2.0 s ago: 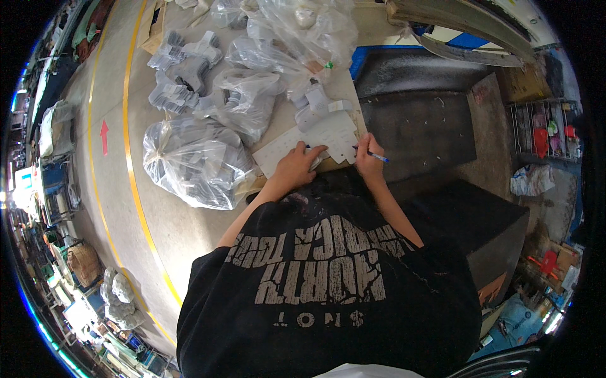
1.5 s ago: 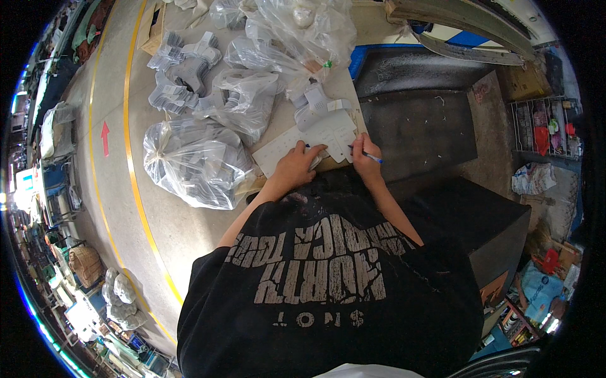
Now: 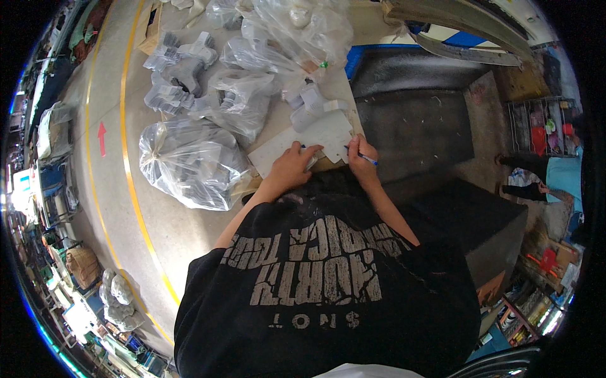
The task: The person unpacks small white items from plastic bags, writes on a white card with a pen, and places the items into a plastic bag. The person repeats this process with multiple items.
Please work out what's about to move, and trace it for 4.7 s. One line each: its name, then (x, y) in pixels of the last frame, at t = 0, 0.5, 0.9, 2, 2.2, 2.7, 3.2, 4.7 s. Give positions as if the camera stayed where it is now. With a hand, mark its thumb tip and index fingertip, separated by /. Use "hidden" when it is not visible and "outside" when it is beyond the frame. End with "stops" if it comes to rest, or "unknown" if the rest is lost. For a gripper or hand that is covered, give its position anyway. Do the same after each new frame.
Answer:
blue ballpoint pen: (364, 157) (365, 156) (366, 154) (366, 153) (368, 151) (364, 154) (363, 150) (322, 157)
blue pen cap: (303, 146) (303, 147) (303, 147) (303, 146) (303, 146) (302, 146) (306, 151) (277, 137)
stack of white tags: (312, 163) (311, 163) (311, 163) (311, 163) (311, 163) (310, 162) (289, 152) (285, 164)
right hand: (353, 137)/(353, 143) (354, 136)/(354, 144) (355, 136)/(355, 143) (354, 135)/(353, 141) (357, 131)/(352, 142) (354, 135)/(352, 144) (342, 132)/(339, 139) (313, 157)/(303, 145)

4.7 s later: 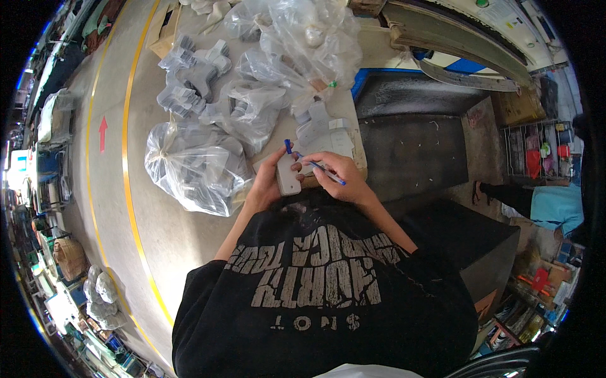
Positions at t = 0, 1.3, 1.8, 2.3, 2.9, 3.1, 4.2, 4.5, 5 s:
blue ballpoint pen: (325, 171) (314, 168) (311, 161) (293, 160) hidden hidden hidden hidden hidden
blue pen cap: (288, 146) (287, 153) (280, 154) (292, 156) (201, 194) (101, 243) hidden hidden hidden
white card with handwriting: (346, 161) (346, 161) (346, 161) (346, 161) hidden hidden (353, 141) (320, 147) (262, 158)
bundle of grey cut pieces: (313, 123) (313, 123) (313, 123) (313, 123) (313, 123) (313, 123) (317, 116) (285, 134) (283, 142)
left hand: (285, 145)/(293, 149) (289, 149)/(294, 155) (284, 149)/(289, 152) (280, 164)/(263, 143) (236, 338)/(215, 367) unknown
right hand: (316, 170)/(308, 158) (306, 167)/(298, 156) (300, 159)/(290, 152) (306, 174)/(292, 161) (337, 161)/(355, 147) (337, 160)/(355, 146) (358, 150)/(356, 134) (340, 152)/(333, 127) (294, 161)/(299, 129)

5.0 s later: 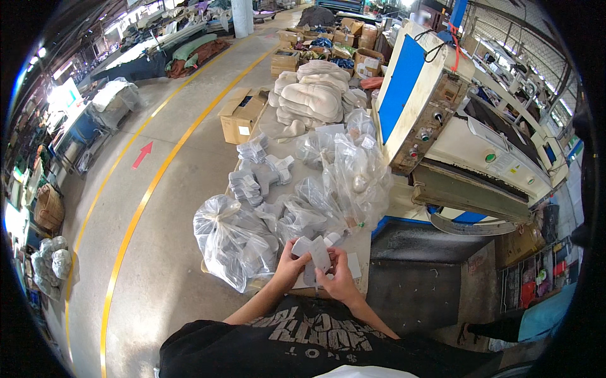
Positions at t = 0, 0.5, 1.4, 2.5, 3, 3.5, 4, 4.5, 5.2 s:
white card with handwriting: (320, 253) (326, 253) (315, 268) (319, 268) (328, 274) (321, 263) (314, 262) stops
bundle of grey cut pieces: (311, 255) (319, 269) (330, 270) (333, 273) (335, 274) (332, 268) (326, 268) (321, 273) (319, 272)
left hand: (312, 256)/(301, 239) (317, 261)/(314, 260) (315, 256)/(317, 256) (312, 262)/(318, 256) (324, 273)/(322, 262) (312, 255)/(315, 249) (306, 250)/(314, 254) (303, 249)/(313, 256) (303, 253)/(306, 257)
right hand: (316, 271)/(327, 249) (323, 267)/(334, 249) (339, 261)/(339, 255) (343, 264)/(342, 263) (338, 265)/(336, 255) (345, 264)/(342, 258) (333, 274)/(337, 267) (327, 278)/(333, 273) (323, 285)/(326, 282)

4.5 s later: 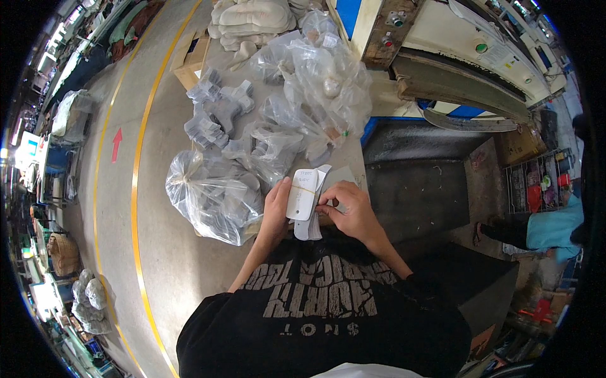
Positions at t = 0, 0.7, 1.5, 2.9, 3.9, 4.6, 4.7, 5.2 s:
white card with handwriting: (302, 194) (301, 192) (313, 189) (344, 166) (344, 166) (344, 166) (345, 165) (362, 153)
bundle of grey cut pieces: (312, 203) (309, 203) (324, 193) (340, 177) (340, 177) (340, 177) (342, 175) (354, 156)
clear plastic bag of grey pieces: (270, 152) (270, 152) (270, 152) (264, 159) (308, 186) (304, 180) (304, 181) (300, 185)
white tag with hole: hidden hidden hidden hidden (301, 190) (289, 191) (289, 192) (286, 197)
left hand: (285, 179)/(299, 184) (287, 185)/(292, 188) (299, 190)/(297, 191) (231, 148)/(226, 145) (275, 176)/(255, 111) (268, 183)/(259, 152) (263, 184)/(254, 154) (260, 193)/(250, 160)
right hand: (319, 209)/(324, 202) (315, 219)/(318, 215) (335, 186)/(339, 174) (338, 221)/(352, 204) (304, 203)/(293, 175) (341, 196)/(354, 181) (344, 191)/(354, 179) (374, 180)/(372, 163)

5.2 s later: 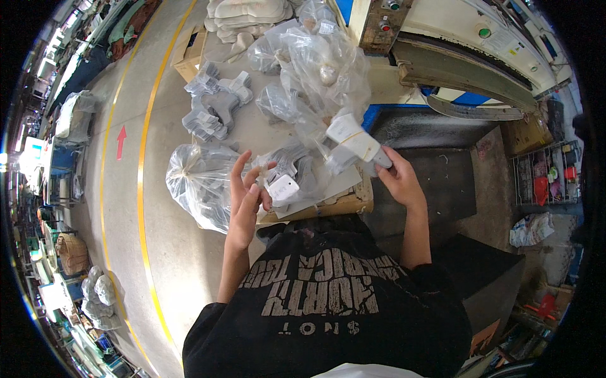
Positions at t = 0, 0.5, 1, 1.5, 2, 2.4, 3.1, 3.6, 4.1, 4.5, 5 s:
white card with handwriting: (358, 141) (299, 183) hidden hidden hidden hidden hidden hidden hidden hidden hidden
bundle of grey cut pieces: (351, 145) (309, 180) (291, 183) (292, 178) hidden hidden hidden hidden hidden hidden hidden
clear plastic bag of grey pieces: (295, 176) (298, 188) (290, 176) (298, 183) (321, 187) (297, 179) (317, 182) (304, 185) (313, 194) (348, 182) (337, 175)
white tag with hole: (282, 188) (285, 191) (278, 186) (279, 176) hidden hidden hidden hidden hidden hidden hidden
left hand: (255, 185)/(245, 152) (292, 200)/(283, 165) (290, 197)/(270, 159) (276, 184)/(267, 152) (309, 184)/(305, 168) (318, 198)/(319, 183) (314, 185)/(315, 162) (347, 182)/(352, 168) (339, 173)/(340, 164) (332, 172)/(335, 163) (324, 183)/(331, 152)
right hand: (375, 169)/(372, 152) (321, 188)/(308, 172) (290, 194)/(288, 174) (324, 172)/(322, 172) (314, 196)/(304, 185) (320, 198)/(324, 159) (335, 176)/(331, 172) (323, 187)/(323, 174) (338, 213)/(324, 196) (331, 216)/(326, 208) (336, 177)/(333, 171)

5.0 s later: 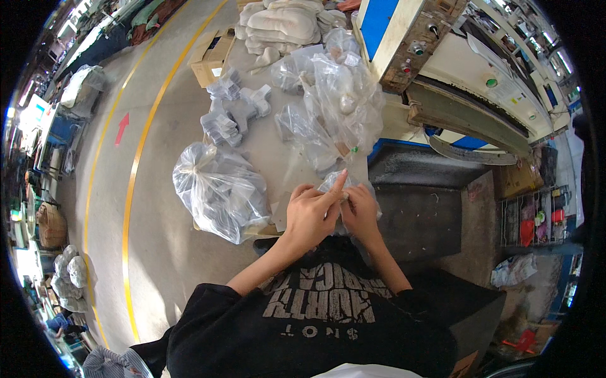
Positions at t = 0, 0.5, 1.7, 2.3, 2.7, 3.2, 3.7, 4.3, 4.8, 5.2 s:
clear plastic bag of grey pieces: (347, 197) (336, 197) (338, 206) (334, 205) (337, 199) (345, 178) (355, 208) (345, 214) stops
left hand: (334, 202)/(347, 174) (321, 194)/(325, 169) (354, 186)/(350, 184) (357, 177)/(352, 177) (345, 172)/(342, 172) (360, 180)/(358, 178) (355, 205)/(356, 199) (353, 201)/(353, 191) (347, 198)/(346, 196) (345, 198)/(342, 195)
right hand: (342, 199)/(340, 194) (359, 180)/(351, 185) (357, 187)/(361, 187) (355, 184)/(359, 184) (353, 195)/(358, 200) (380, 173)/(374, 184) (370, 191)/(377, 199) (358, 191)/(363, 194) (353, 192)/(354, 195) (350, 196)/(345, 195)

